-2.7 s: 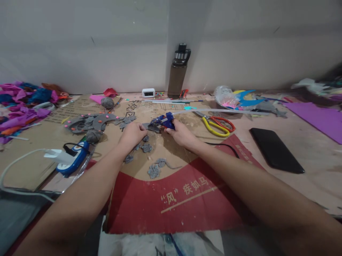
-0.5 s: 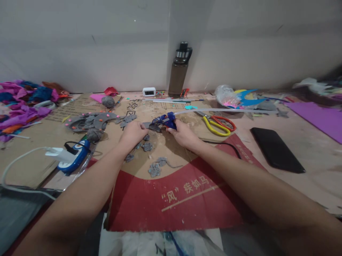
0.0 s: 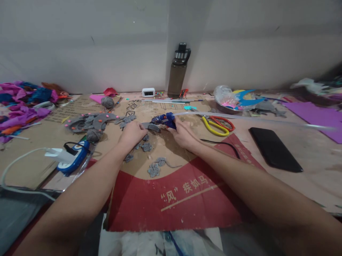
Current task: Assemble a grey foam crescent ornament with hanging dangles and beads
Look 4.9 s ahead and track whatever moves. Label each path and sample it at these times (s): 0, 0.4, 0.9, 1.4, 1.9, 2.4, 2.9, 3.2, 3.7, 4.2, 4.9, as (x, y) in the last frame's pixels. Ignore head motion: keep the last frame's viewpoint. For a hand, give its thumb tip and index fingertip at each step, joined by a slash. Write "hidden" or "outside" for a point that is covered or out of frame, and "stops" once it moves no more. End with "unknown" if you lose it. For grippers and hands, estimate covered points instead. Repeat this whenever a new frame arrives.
blue hot glue gun: (167, 120) (167, 121) (169, 120) (170, 119) (169, 119) (169, 118) (175, 115) (179, 112) stops
grey foam dangle on a string: (156, 167) (156, 167) (156, 167) (156, 167) (156, 167) (156, 167) (156, 167) (156, 167) (156, 168) (157, 147) (142, 119)
small grey foam crescent: (152, 127) (152, 127) (152, 127) (152, 127) (151, 127) (151, 127) (153, 134) stops
left hand: (145, 131)/(145, 133) (145, 131)/(145, 133) (145, 131)/(145, 134) (144, 132)/(145, 133) (145, 131)/(144, 133) (145, 132)/(144, 133) (143, 118)/(141, 116) (172, 154)/(172, 152) (173, 160)/(169, 162) (166, 130)/(163, 136) (143, 105)/(144, 112)
right hand: (169, 127)/(168, 121) (167, 129)/(168, 127) (168, 127)/(168, 123) (168, 126)/(168, 122) (168, 126)/(167, 121) (168, 125)/(167, 119) (174, 124)/(174, 119) (178, 122)/(179, 118) stops

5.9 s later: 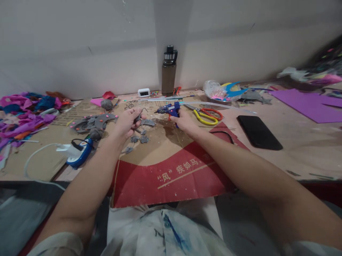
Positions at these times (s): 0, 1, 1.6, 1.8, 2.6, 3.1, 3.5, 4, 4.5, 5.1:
blue hot glue gun: (172, 110) (171, 109) (171, 110) (172, 110) (170, 116) (168, 116) (167, 116) stops
grey foam dangle on a string: (137, 120) (137, 121) (142, 122) (143, 122) (142, 121) (150, 125) (157, 124) (163, 121) (162, 125) (163, 125)
left hand: (143, 107)/(141, 115) (140, 112)/(141, 112) (144, 116)/(144, 113) (145, 116)/(144, 112) (145, 113)/(144, 109) (154, 119)/(155, 115) (158, 116)/(160, 118) (164, 126)/(163, 119) (141, 114)/(140, 115) (147, 135)/(143, 134)
right hand: (170, 117)/(171, 115) (170, 117)/(171, 115) (170, 117)/(171, 115) (170, 118)/(171, 115) (167, 118)/(167, 115) (160, 116)/(158, 117) (166, 109)/(165, 113) (166, 111)/(166, 114) stops

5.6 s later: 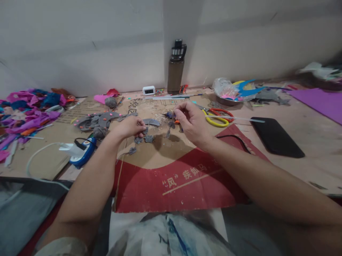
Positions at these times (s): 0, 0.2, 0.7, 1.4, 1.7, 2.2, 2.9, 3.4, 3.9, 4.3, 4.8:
blue hot glue gun: (173, 116) (173, 116) (173, 116) (173, 116) (173, 116) (173, 116) (176, 116) (178, 115) (179, 114) (174, 109) (171, 111)
grey foam dangle on a string: (170, 126) (170, 126) (170, 126) (164, 127) (164, 130) (149, 135) stops
left hand: (147, 129)/(146, 131) (147, 129)/(145, 131) (148, 135)/(148, 133) (163, 115)/(169, 122) (169, 127)/(167, 129) (155, 130)/(154, 133) stops
right hand: (176, 111)/(176, 114) (176, 110)/(175, 114) (176, 111)/(176, 115) (166, 115)/(167, 119) (168, 112)/(168, 114) (158, 117)/(156, 119) (159, 111)/(157, 108) (182, 119)/(188, 121) (183, 121)/(185, 123) (176, 122)/(177, 118) (174, 122)/(173, 119)

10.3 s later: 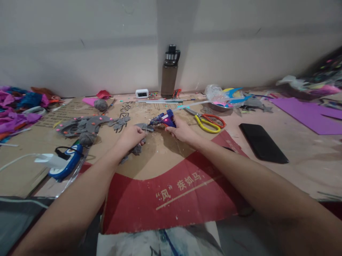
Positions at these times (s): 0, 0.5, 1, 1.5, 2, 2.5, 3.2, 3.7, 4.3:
left hand: (146, 135)/(145, 140) (147, 134)/(141, 139) (147, 134)/(147, 131) (147, 134)/(147, 133) stops

